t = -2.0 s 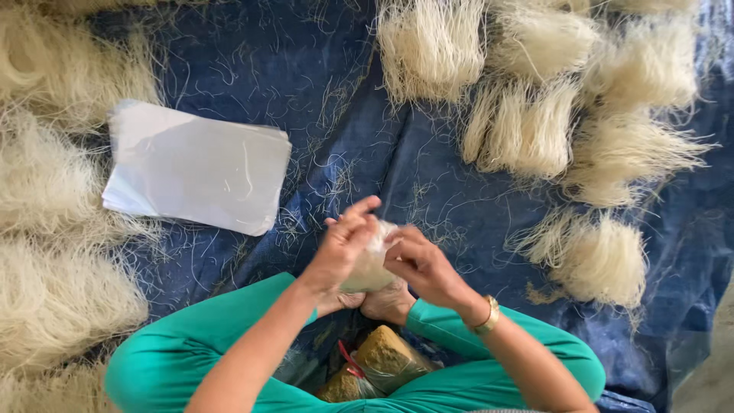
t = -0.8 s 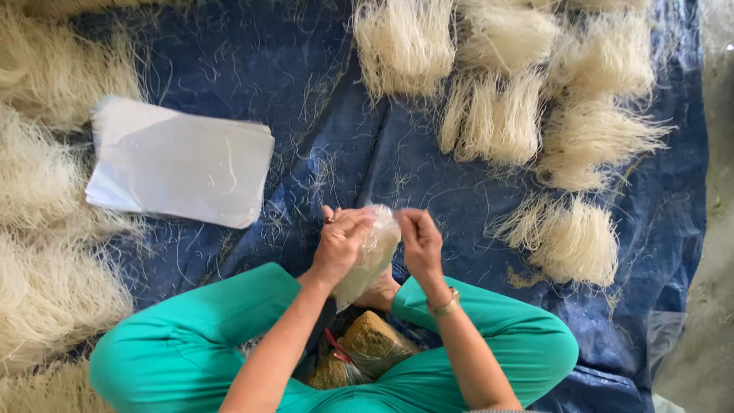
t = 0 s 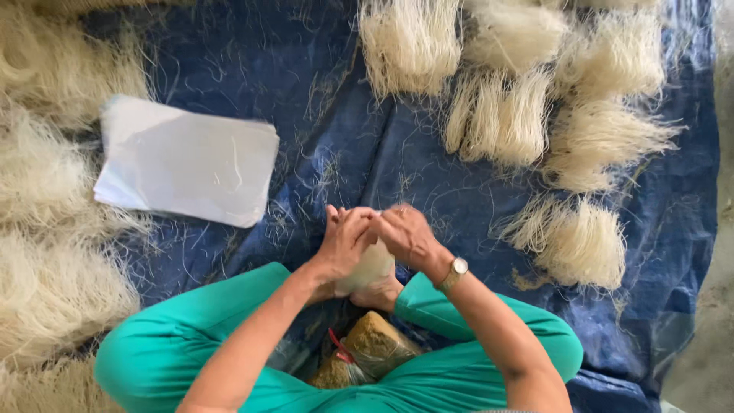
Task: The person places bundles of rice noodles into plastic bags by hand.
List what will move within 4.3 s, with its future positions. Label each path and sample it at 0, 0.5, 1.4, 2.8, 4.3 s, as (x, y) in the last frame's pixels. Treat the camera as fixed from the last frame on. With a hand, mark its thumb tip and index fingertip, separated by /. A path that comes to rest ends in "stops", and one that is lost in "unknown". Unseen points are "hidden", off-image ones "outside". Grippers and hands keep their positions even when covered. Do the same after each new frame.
clear plastic bag filled with rice noodles: (369, 259) (370, 237) (357, 229) (373, 261) (382, 236)
left hand: (373, 236)/(371, 245) (367, 224)/(369, 219) (339, 202)/(358, 197) (387, 243)/(380, 239) (377, 261)/(364, 268)
right hand: (384, 230)/(379, 231) (403, 215)/(400, 212) (383, 223)/(378, 206) (387, 232)/(382, 230) (400, 235)/(398, 252)

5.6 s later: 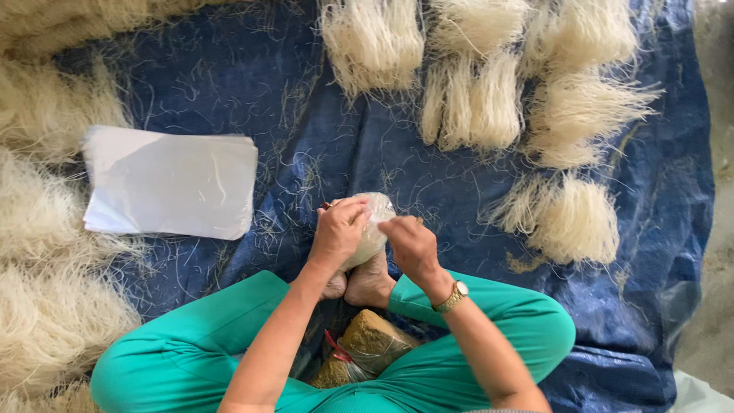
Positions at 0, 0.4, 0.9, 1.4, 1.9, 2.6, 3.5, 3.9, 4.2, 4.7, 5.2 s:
clear plastic bag filled with rice noodles: (368, 229) (361, 231) (356, 229) (354, 232) (357, 225) (352, 231) (290, 263) (323, 308) outside hidden hidden
left hand: (363, 217)/(368, 218) (364, 218)/(362, 222) (355, 224)/(355, 223) (353, 232)/(350, 227) (362, 232)/(351, 237) (344, 247)/(332, 253) (222, 273)/(248, 244) (275, 288)/(282, 276) (44, 337)/(115, 245) (267, 254)/(274, 261) (291, 246)/(286, 240)
right hand: (389, 231)/(379, 228) (372, 214)/(364, 213) (358, 218)/(355, 217) (356, 225)/(354, 225) (356, 222)/(356, 228) (373, 228)/(372, 231) (340, 276)/(365, 220) (352, 326)/(345, 299) outside (343, 212)/(334, 206) (285, 218)/(284, 213)

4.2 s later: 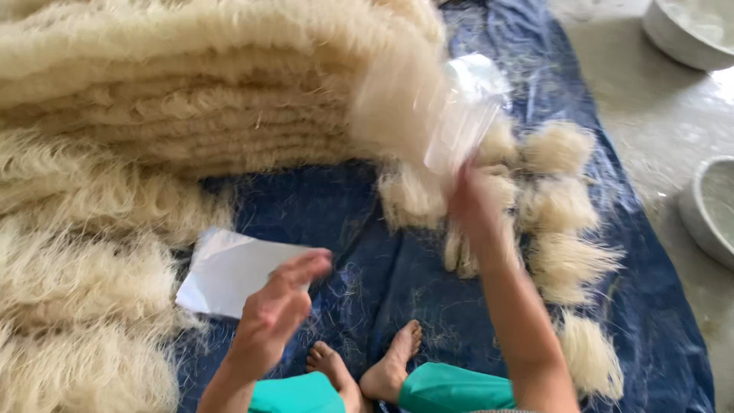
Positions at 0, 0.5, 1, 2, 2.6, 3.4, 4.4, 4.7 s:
clear plastic bag: hidden hidden hidden hidden (262, 256) (311, 268) (305, 274) (354, 265)
clear plastic bag: hidden hidden hidden hidden hidden (273, 263) (275, 277) (281, 285)
left hand: (306, 307)/(323, 277) (314, 344)/(317, 352) (331, 342)/(326, 337) (231, 303)/(256, 311) (270, 285)/(276, 289) (337, 291)/(326, 278) (264, 293)/(264, 293) (261, 297)/(222, 298)
right hand: (479, 158)/(454, 142) (402, 298)/(393, 296) (345, 308)/(343, 305) (298, 283)/(299, 282) (303, 284)/(316, 252) (355, 298)/(360, 304) (359, 287)/(359, 288) (400, 281)/(398, 280)

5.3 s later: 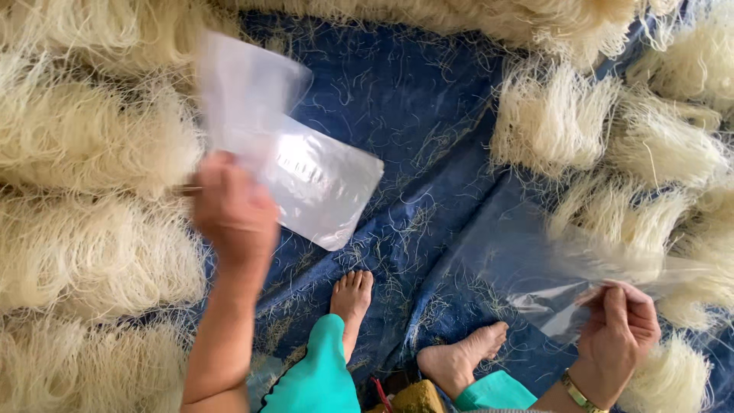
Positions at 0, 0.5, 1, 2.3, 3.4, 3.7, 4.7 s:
clear plastic bag: (556, 264) (497, 261) (453, 282) (313, 188) (318, 174) stops
clear plastic bag: (247, 109) (314, 173) (312, 162) stops
bundle of dry rice noodles: (667, 376) (667, 376) (667, 376) (667, 376) (667, 376) (660, 367) (579, 355)
left hand: (236, 194)/(247, 180) (368, 239)/(355, 217) (374, 274)/(406, 262) (384, 233)/(381, 241) (534, 289)/(527, 274) (657, 345)/(604, 303) (559, 390)/(574, 318)
right hand: (614, 291)/(611, 292) (475, 288)/(461, 286) (514, 302)/(491, 293) (392, 244)/(392, 245) outside (706, 390)/(712, 380) (568, 409)/(601, 339)

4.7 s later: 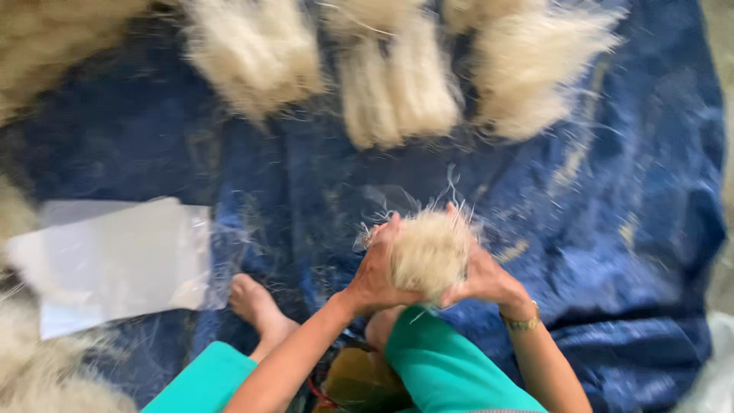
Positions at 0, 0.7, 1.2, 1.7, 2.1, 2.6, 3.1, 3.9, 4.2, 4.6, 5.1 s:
bundle of dry rice noodles: (430, 252) (313, 228) (244, 285) (292, 265) (264, 279) (245, 282) (262, 287) (257, 256) (257, 253) (254, 261) (223, 266)
left hand: (423, 302)/(397, 227) (340, 280)/(308, 225) (261, 311)/(234, 292) (300, 303)/(276, 268) (283, 316)/(263, 278) (254, 298)/(227, 286) (248, 288)/(220, 267) (209, 295)/(206, 266) (207, 291)/(211, 291) (249, 287)/(234, 282) (252, 287)/(238, 291)
right hand: (436, 315)/(446, 221) (322, 268)/(316, 190) (254, 320)/(241, 247) (286, 327)/(290, 234) (274, 329)/(256, 253) (261, 317)/(223, 259) (274, 329)/(219, 291) (237, 291)/(217, 252) (229, 284)/(231, 249) (230, 269)/(231, 239) (245, 302)/(227, 230)

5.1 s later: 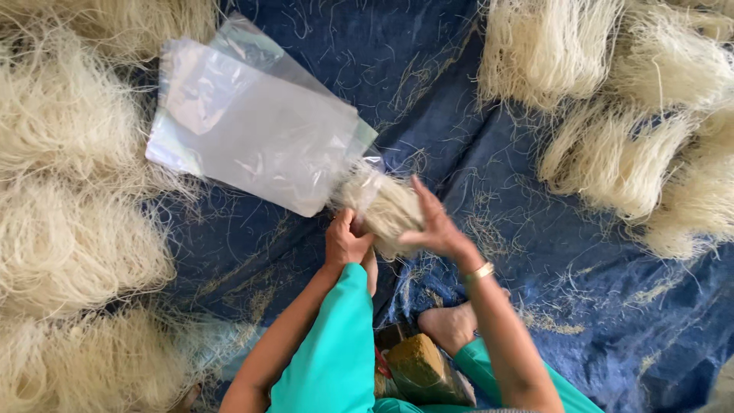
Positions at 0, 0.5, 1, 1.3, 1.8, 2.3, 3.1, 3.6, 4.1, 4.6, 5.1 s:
clear plastic bag: (273, 132) (273, 124) (268, 131) (271, 132) (281, 135) (289, 131) (281, 137) (277, 133) (282, 139) (283, 139) (296, 208)
bundle of dry rice noodles: (381, 206) (380, 199) (364, 194) (365, 196) (374, 198) (382, 182) (383, 183) (377, 182) (380, 181) (375, 184) (356, 205)
left hand: (371, 234)/(358, 229) (361, 199)/(360, 204) (364, 235)/(356, 227) (359, 226)/(343, 221) (382, 231)/(352, 215) (348, 216)/(347, 199) (346, 204)/(343, 195) (342, 187)/(334, 192) (354, 220)/(355, 219) (370, 235)/(343, 231) (346, 196)/(330, 189)
right hand: (391, 254)/(411, 179) (369, 237)/(383, 189) (364, 202)/(390, 175) (385, 211)/(412, 178) (380, 243)/(420, 192) (377, 248)/(367, 224) (368, 231)/(368, 204) (362, 231)/(353, 209) (363, 227)/(363, 211) (415, 208)/(442, 171) (348, 244)/(353, 202)

